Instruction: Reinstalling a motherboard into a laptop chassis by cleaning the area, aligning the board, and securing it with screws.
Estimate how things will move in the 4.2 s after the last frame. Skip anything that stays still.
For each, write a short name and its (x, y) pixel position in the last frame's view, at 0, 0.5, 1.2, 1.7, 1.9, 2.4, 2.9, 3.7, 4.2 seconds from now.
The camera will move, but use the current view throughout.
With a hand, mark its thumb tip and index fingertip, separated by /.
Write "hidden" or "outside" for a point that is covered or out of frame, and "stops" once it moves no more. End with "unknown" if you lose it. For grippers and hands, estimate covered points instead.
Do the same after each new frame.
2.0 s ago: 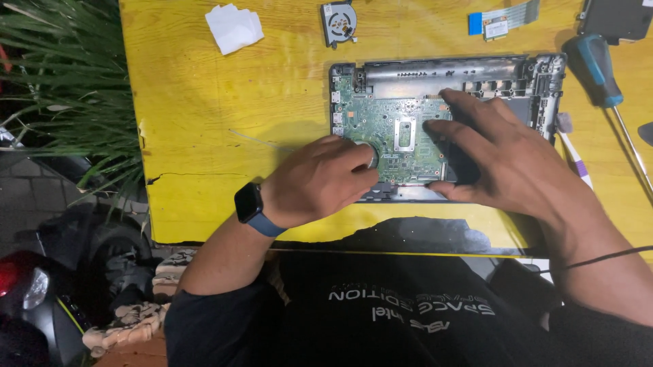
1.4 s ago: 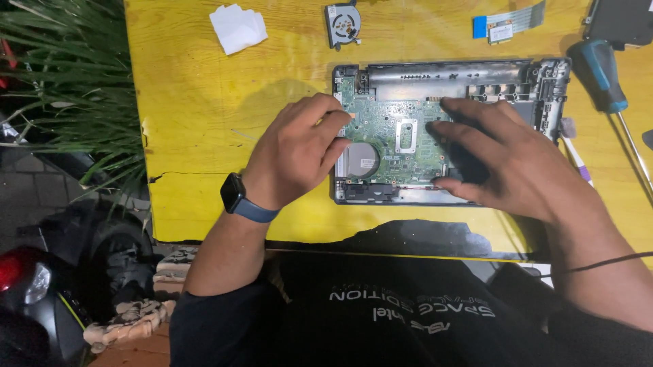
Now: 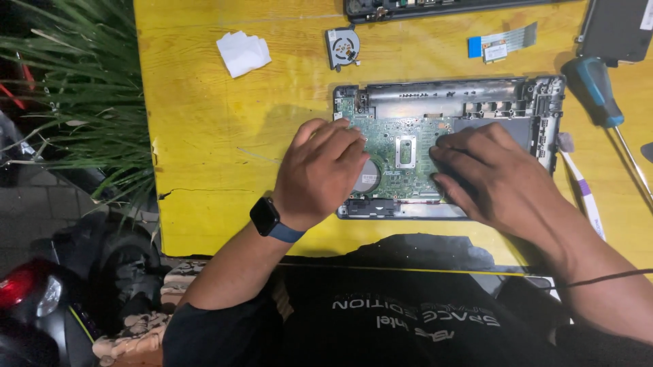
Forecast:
left hand: (366, 155)/(362, 145) (389, 172)/(386, 148) (415, 176)/(415, 154) (429, 188)/(427, 168) (431, 193)/(428, 171) (374, 162)/(362, 132) (378, 111)/(389, 99) (340, 54)/(345, 49) (408, 102)/(417, 98)
right hand: (434, 184)/(432, 154) (438, 184)/(433, 162) (462, 160)/(463, 149) (542, 103)/(528, 112) (543, 105)/(529, 114) (536, 109)/(525, 118) outside (609, 136)/(621, 127) (607, 134)/(616, 126)

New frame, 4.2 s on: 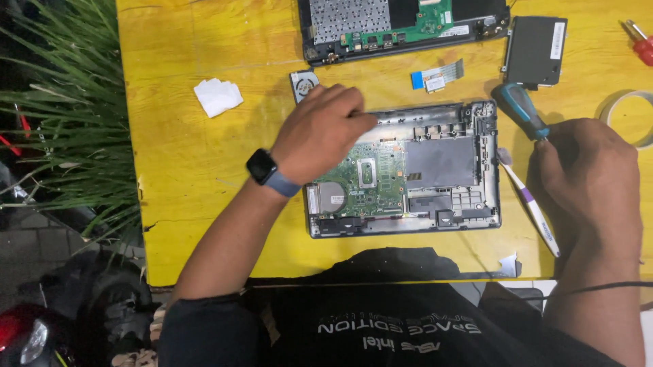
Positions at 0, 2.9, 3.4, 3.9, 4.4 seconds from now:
long screwdriver with teal and black handle: (544, 141) (461, 116) (410, 30) (330, 43) (273, 52)
left hand: (365, 128)/(373, 124) (313, 128)/(317, 122) (304, 120)/(308, 113) (309, 118)/(313, 119) (304, 114)/(311, 114)
right hand: (546, 146)/(553, 137) (611, 135)/(556, 130) outside unknown

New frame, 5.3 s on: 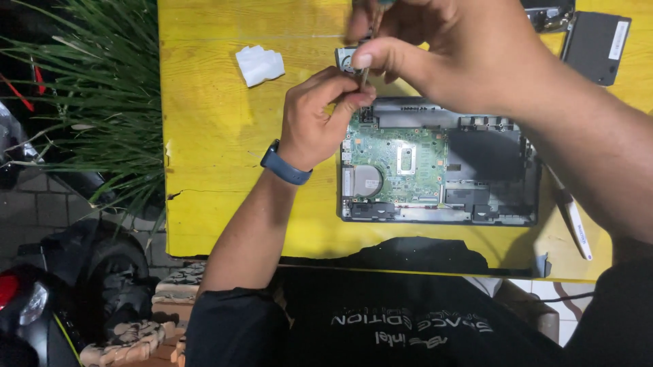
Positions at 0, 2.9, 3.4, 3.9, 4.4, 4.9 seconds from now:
long screwdriver with teal and black handle: (374, 29) hidden hidden (645, 73) (640, 78) (608, 80)
left hand: (366, 92)/(364, 96) (462, 113)/(458, 117) (462, 85)/(455, 95) (443, 116)/(442, 118) (417, 128)/(419, 116) (414, 135)/(415, 122)

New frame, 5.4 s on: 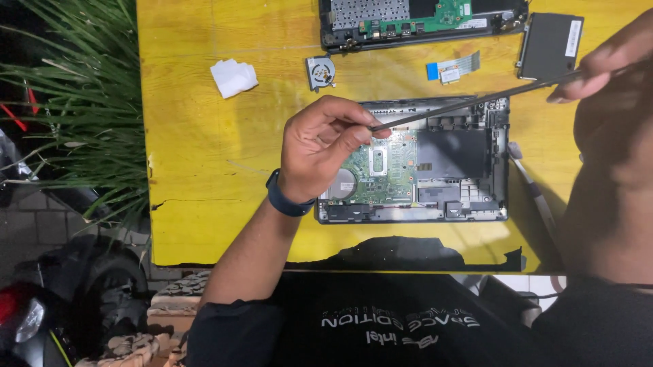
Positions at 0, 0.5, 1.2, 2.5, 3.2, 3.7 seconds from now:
long screwdriver with teal and black handle: (561, 80) (559, 79) (431, 48) (414, 51) (437, 64) (440, 66)
left hand: (368, 136)/(367, 119) (365, 131)/(363, 116) (360, 115)/(364, 107) (386, 130)/(387, 129) (394, 116)/(410, 109) (412, 130)/(404, 110)
right hand: outside/(593, 52) (648, 44)/(595, 57) (433, 1)/(428, 37) (383, 84)/(409, 60) (411, 89)/(416, 79) (389, 98)/(423, 86)

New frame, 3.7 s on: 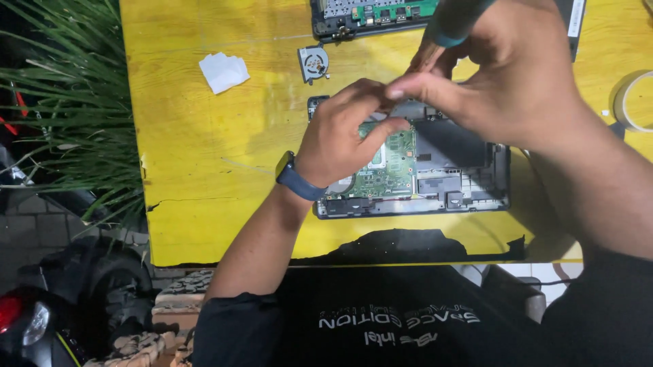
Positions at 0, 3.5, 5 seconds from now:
long screwdriver with teal and black handle: (433, 56) (598, 56) (544, 57)
left hand: (407, 123)/(398, 103) (387, 104)/(386, 106) (413, 134)/(418, 129)
right hand: (380, 91)/(416, 78) outside/(626, 32) (507, 66)/(532, 47)

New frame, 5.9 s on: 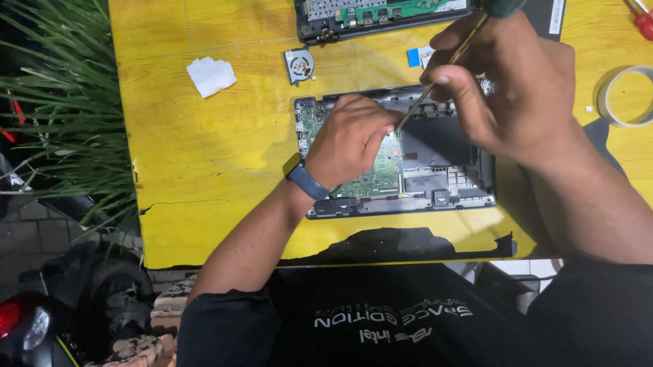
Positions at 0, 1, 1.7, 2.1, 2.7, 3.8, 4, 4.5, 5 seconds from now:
long screwdriver with teal and black handle: (462, 48) (474, 48) (467, 31) (468, 31) (467, 32) (465, 40) (464, 41) (467, 50) (471, 71)
left hand: (387, 125)/(401, 124) (376, 122)/(403, 121) (376, 125)/(400, 116) (377, 125)/(400, 115) (385, 123)/(399, 116) (385, 122)/(398, 120) (386, 123)/(398, 119) (418, 128)/(410, 107) (423, 130)/(418, 112)
right hand: (439, 67)/(444, 53) (450, 65)/(456, 44) (459, 17)/(462, 39) (457, 15)/(460, 39) (458, 21)/(462, 37) (444, 54)/(460, 37) (442, 53)/(461, 36) (422, 81)/(460, 63) (414, 106)/(432, 98)

